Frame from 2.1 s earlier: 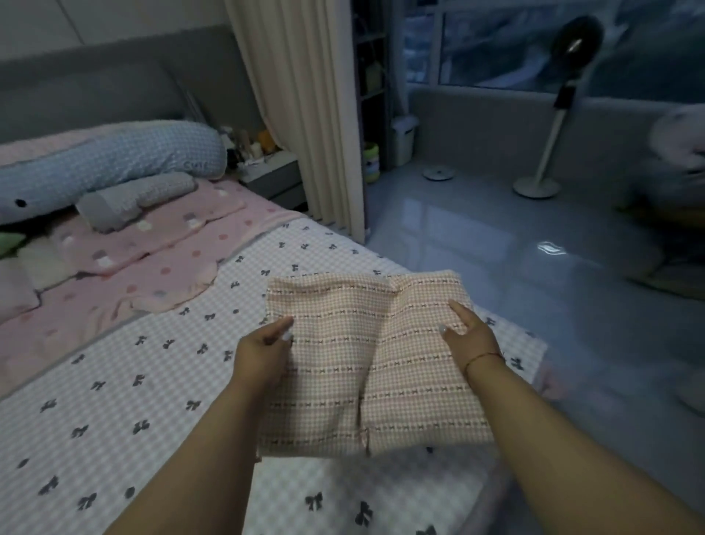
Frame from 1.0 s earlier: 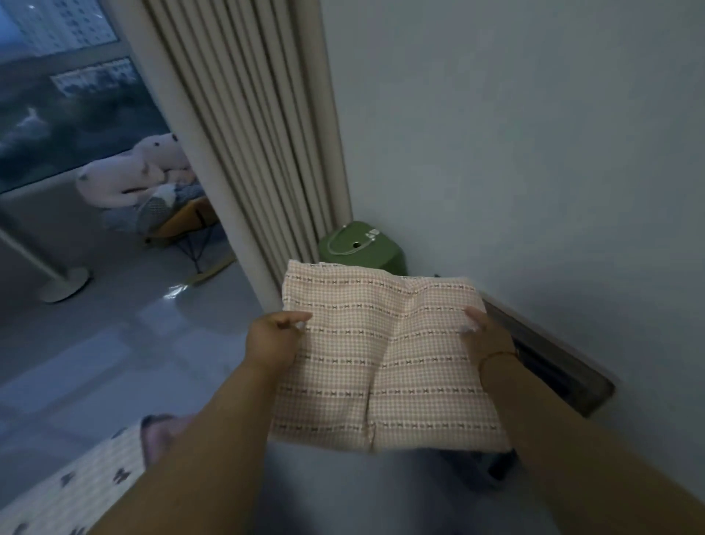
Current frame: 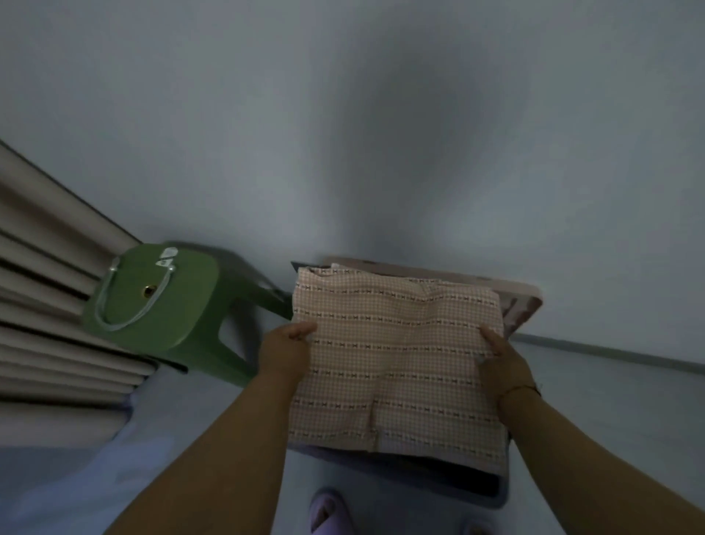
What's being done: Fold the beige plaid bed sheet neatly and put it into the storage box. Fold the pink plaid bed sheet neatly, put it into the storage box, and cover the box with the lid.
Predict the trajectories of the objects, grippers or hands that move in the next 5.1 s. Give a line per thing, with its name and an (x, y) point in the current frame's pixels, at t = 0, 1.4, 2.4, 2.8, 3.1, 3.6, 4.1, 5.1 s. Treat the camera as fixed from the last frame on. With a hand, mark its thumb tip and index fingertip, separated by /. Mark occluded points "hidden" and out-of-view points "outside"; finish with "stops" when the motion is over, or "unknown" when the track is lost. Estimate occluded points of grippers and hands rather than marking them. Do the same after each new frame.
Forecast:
beige plaid bed sheet: (397, 366) (389, 390) (405, 391) (405, 391) (405, 391) hidden hidden hidden
left hand: (303, 337)/(317, 327) (373, 369)/(361, 381) (374, 293)/(378, 312) (525, 227)/(530, 262) outside unknown
right hand: (481, 355)/(481, 330) (402, 395)/(414, 388) (431, 290)/(423, 301) (635, 234)/(608, 252) outside unknown

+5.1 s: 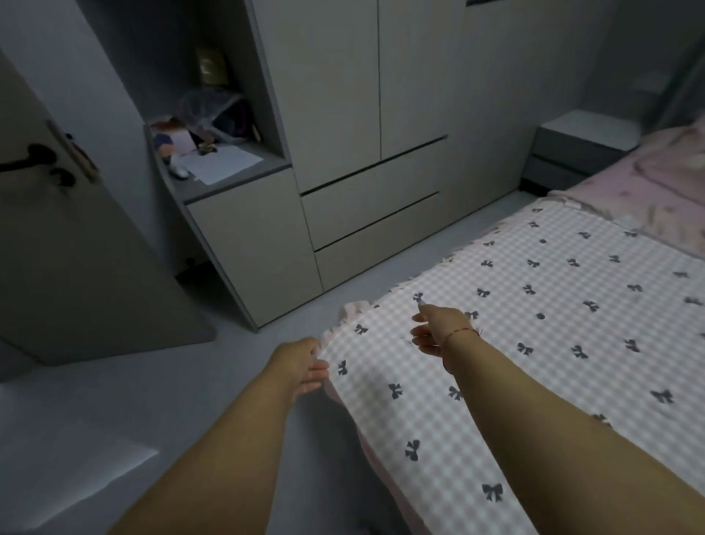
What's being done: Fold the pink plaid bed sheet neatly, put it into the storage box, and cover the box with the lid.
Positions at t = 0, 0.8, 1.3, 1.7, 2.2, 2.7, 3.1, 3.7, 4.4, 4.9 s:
pink plaid bed sheet with bows: (562, 325) (562, 325) (536, 353) (545, 327) (553, 382) (631, 415) (694, 476) outside outside outside
left hand: (316, 344)/(322, 353) (338, 342)/(331, 360) (333, 320)/(336, 329) (359, 300)/(365, 300) (377, 315)/(386, 318) (501, 405)/(502, 405) outside outside unknown
right hand: (421, 303)/(412, 320) (388, 332)/(393, 343) (392, 337)/(398, 339) (390, 289)/(383, 280) (452, 317)/(451, 304) (612, 394)/(587, 368) outside outside unknown

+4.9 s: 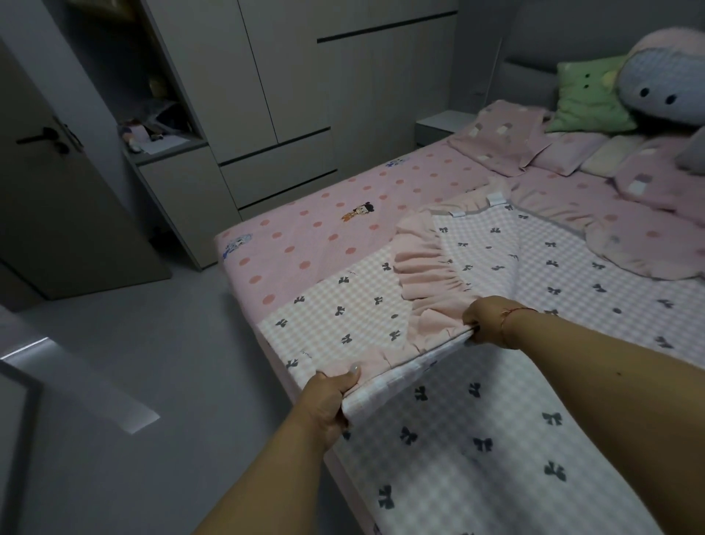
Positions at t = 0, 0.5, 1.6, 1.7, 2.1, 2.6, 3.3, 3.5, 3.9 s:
pink plaid bed sheet with bows: (496, 353) (556, 417) (577, 435) (584, 437) (594, 447) (615, 472) (649, 475) stops
left hand: (366, 369)/(344, 373) (458, 511)/(412, 486) outside outside outside unknown
right hand: (465, 341)/(472, 333) (598, 473)/(611, 473) outside outside outside outside outside outside outside

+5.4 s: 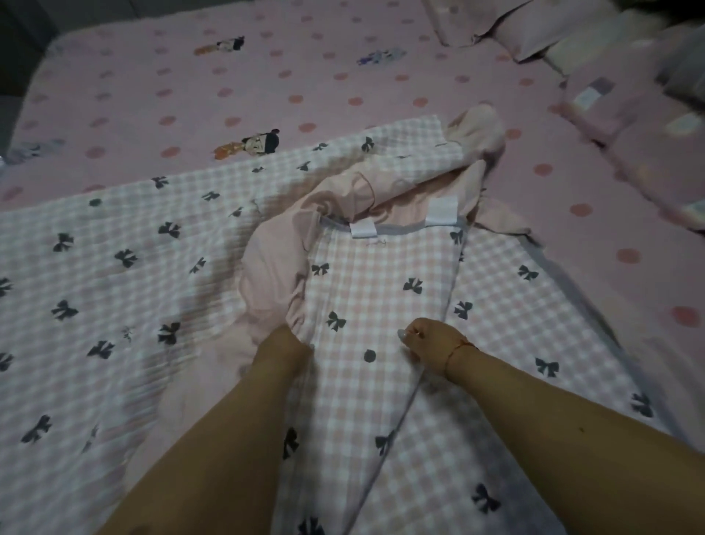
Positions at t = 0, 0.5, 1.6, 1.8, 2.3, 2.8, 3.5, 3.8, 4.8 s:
pink plaid bed sheet with bows: (264, 342) (276, 333) outside outside (400, 466) (431, 437) (356, 502) outside outside
left hand: (316, 343)/(293, 334) (447, 361)/(434, 348) outside unknown
right hand: (400, 328)/(410, 345) (428, 276)/(435, 291) (639, 464)/(632, 444) (672, 507)/(651, 492) (650, 440)/(644, 470) (670, 410)/(646, 433) outside outside outside

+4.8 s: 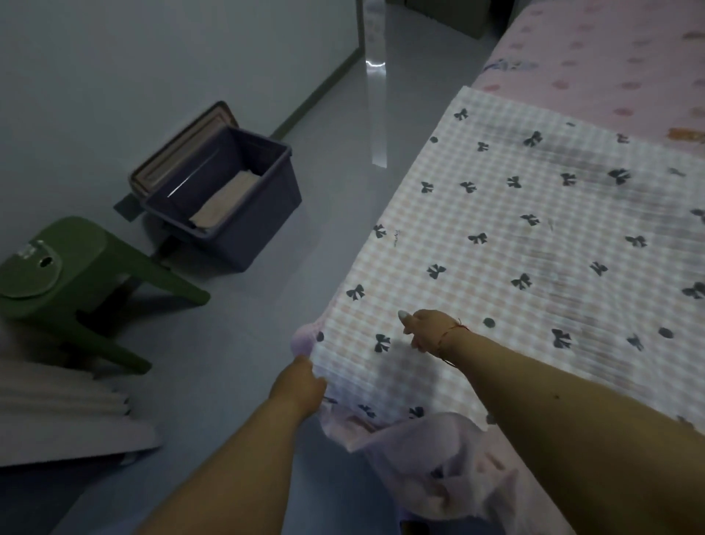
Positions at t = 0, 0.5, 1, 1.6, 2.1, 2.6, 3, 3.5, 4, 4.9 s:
pink plaid bed sheet with bows: (551, 276) (529, 278) (523, 298) (544, 308) (538, 305) (592, 328) (592, 328) (592, 328) (592, 328) (703, 348)
left hand: (323, 370)/(318, 372) (325, 360)/(316, 357) (293, 366)/(297, 362) (317, 380)/(324, 375) (309, 376)/(293, 385) (308, 354)/(303, 329) (405, 381)/(404, 371) outside outside outside
right hand: (399, 311)/(408, 336) (394, 310)/(398, 335) (373, 308)/(377, 331) (349, 322)/(354, 324) (309, 322)/(328, 341) (341, 325)/(349, 333) (459, 372)/(454, 391) outside outside outside

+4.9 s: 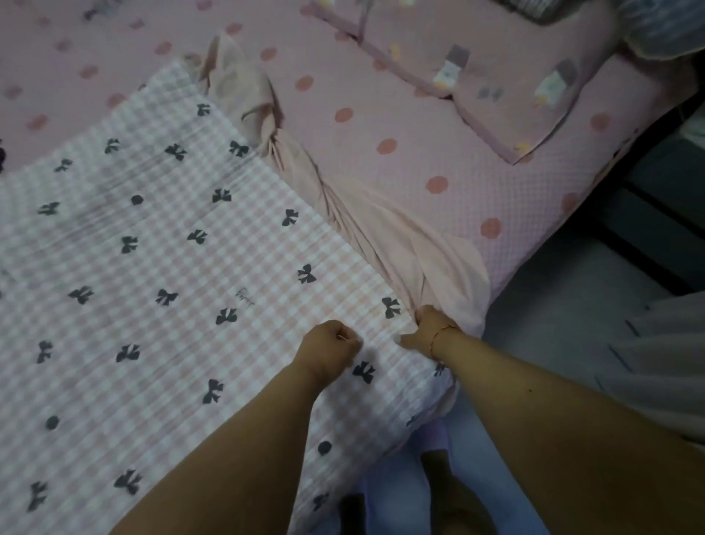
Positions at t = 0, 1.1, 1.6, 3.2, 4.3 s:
pink plaid bed sheet with bows: (165, 314) (121, 389) (43, 504) outside outside
left hand: (356, 337)/(354, 344) (319, 366)/(305, 358) outside outside outside
right hand: (391, 337)/(417, 318) (378, 292)/(385, 284) (247, 436)/(264, 426) outside outside

